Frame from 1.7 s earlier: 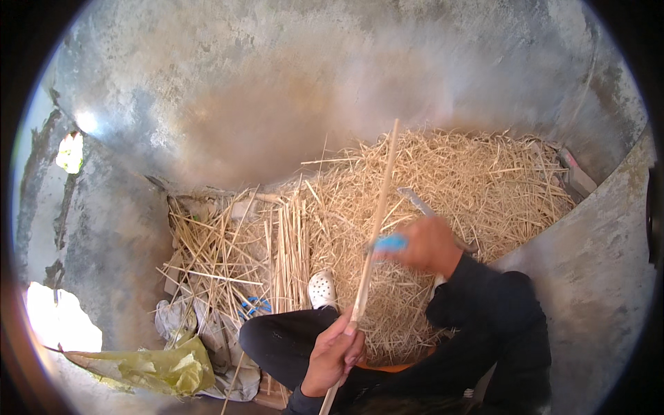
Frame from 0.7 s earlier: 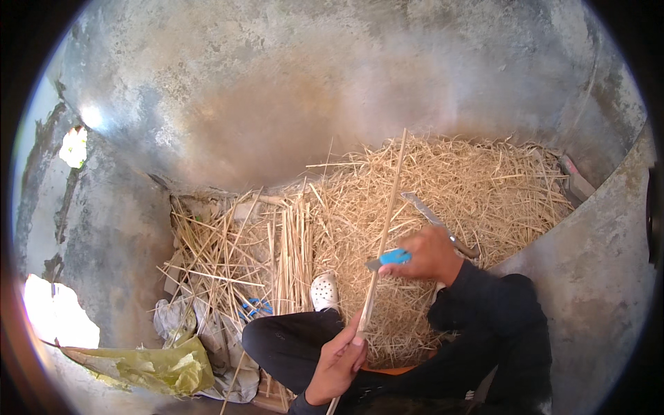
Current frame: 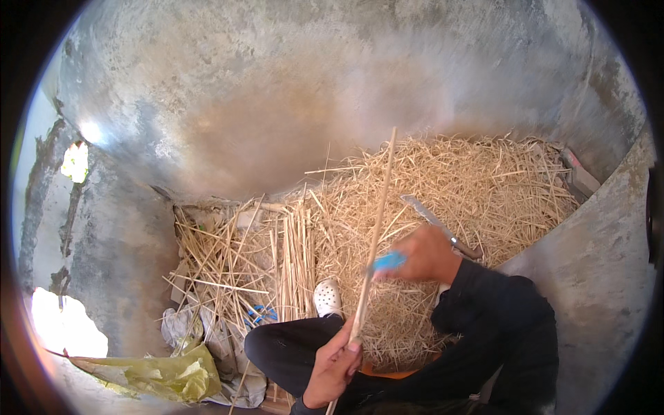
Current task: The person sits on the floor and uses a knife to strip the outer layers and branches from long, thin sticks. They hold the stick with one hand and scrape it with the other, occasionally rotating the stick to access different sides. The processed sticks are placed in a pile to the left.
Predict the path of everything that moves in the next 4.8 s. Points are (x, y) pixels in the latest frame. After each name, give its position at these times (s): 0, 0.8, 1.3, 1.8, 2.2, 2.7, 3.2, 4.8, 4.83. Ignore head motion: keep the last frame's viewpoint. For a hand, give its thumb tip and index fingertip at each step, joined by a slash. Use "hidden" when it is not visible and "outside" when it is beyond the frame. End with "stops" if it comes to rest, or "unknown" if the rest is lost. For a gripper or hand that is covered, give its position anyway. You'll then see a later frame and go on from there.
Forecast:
long flat bamboo strip: (369, 273) (370, 272) (387, 270) (372, 275) (364, 281) (391, 299) (365, 274) (375, 272) (375, 275)
blue utility knife: (389, 261) (399, 233) (421, 189) (412, 203) (389, 256) (452, 158) (392, 258) (400, 247) (407, 223)
left hand: (357, 344)/(356, 315) (360, 341)/(351, 310) (364, 337)/(359, 309) (358, 339)/(353, 314) (357, 349)/(351, 322) (370, 369)/(369, 346) (339, 326)/(366, 313) (352, 342)/(367, 351) (351, 344)/(366, 354)
right hand: (380, 261)/(404, 251) (380, 261)/(407, 255) (386, 241)/(414, 238) (384, 243)/(409, 237) (383, 255)/(411, 249) (438, 156)/(461, 179) (379, 272)/(409, 261) (392, 242)/(405, 231) (394, 231)/(410, 224)

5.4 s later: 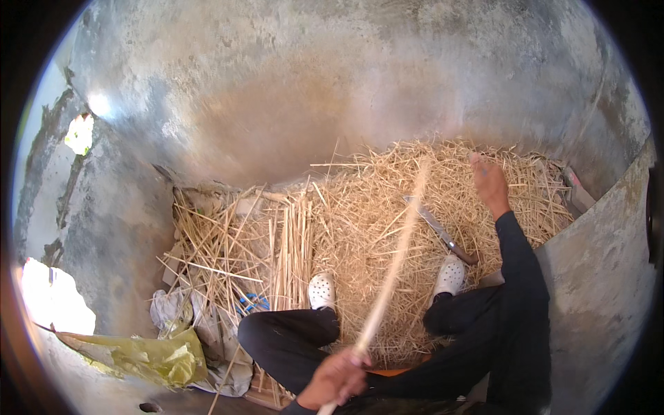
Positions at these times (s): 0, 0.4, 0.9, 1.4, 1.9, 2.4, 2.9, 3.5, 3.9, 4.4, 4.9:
long flat bamboo strip: (390, 283) (370, 270) (370, 269) (432, 282) (375, 265) (380, 267) (400, 273) (378, 274) (361, 261) (364, 261) (378, 275)
blue utility knife: (481, 163) (405, 237) (403, 231) (486, 157) (413, 215) (410, 222) (454, 163) (461, 172) (393, 239) (386, 255) (416, 205)
left hand: (357, 354)/(368, 362) (347, 337)/(363, 341) (352, 333)/(363, 338) (373, 365)/(382, 368) (356, 328)/(368, 329) (367, 327)/(373, 330) (377, 341)/(385, 343) (357, 344)/(369, 347) (342, 314)/(358, 322) (347, 317)/(360, 324) (353, 328)/(364, 335)
right hand: (465, 161)/(474, 183) (384, 259)/(411, 248) (389, 241)/(420, 232) (464, 150)/(476, 175) (396, 232)/(424, 230) (394, 236)/(423, 225) (437, 170)/(463, 183) (445, 167)/(463, 192) (379, 256)/(409, 248) (383, 253)/(403, 241) (395, 224)/(411, 229)

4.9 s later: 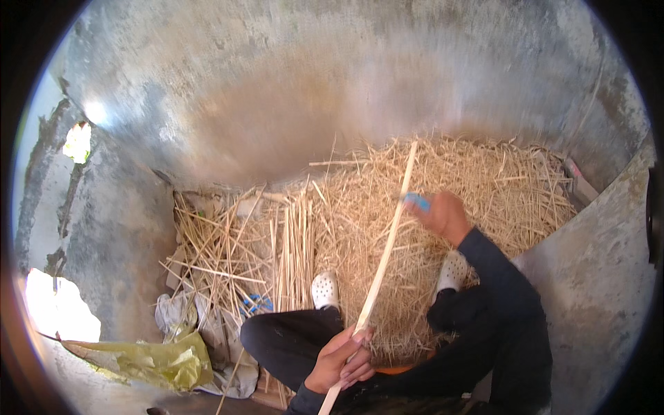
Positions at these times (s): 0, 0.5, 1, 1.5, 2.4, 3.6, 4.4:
long flat bamboo strip: (380, 274) (369, 267) (378, 272) (341, 281) (387, 262) (352, 268) (376, 264)
blue utility knife: (416, 201) (400, 223) (409, 223) (459, 168) (419, 202) (411, 226) (402, 244)
left hand: (356, 328)/(367, 335) (349, 331)/(357, 338) (355, 342)/(364, 350) (333, 346)/(347, 345) (365, 332)/(376, 334) (342, 336)/(353, 325) (359, 334)/(372, 324)
right hand: (395, 222)/(413, 225) (390, 233)/(408, 229) (401, 230)/(420, 228) (446, 163)/(459, 191) (401, 223)/(425, 226) (401, 235)/(415, 230) (385, 267)/(414, 247)

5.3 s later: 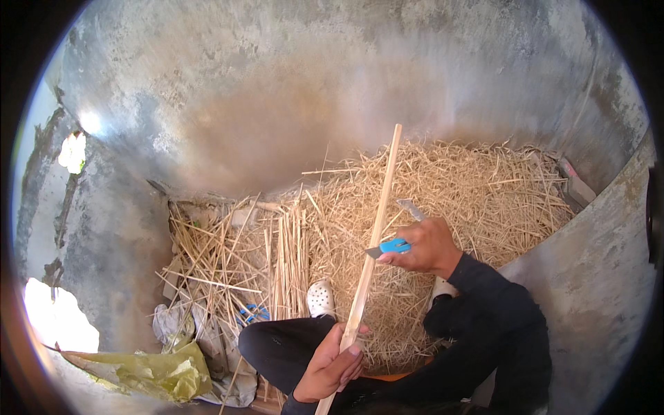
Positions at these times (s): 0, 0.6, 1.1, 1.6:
blue utility knife: (393, 247) (402, 233) (389, 261) (389, 253)
left hand: (360, 342)/(368, 328) (349, 350)/(365, 339) (351, 353)/(363, 342) (356, 352)/(358, 329)
right hand: (380, 261)/(410, 248) (387, 249)/(409, 242) (373, 285)/(400, 265) (376, 269)/(403, 254)

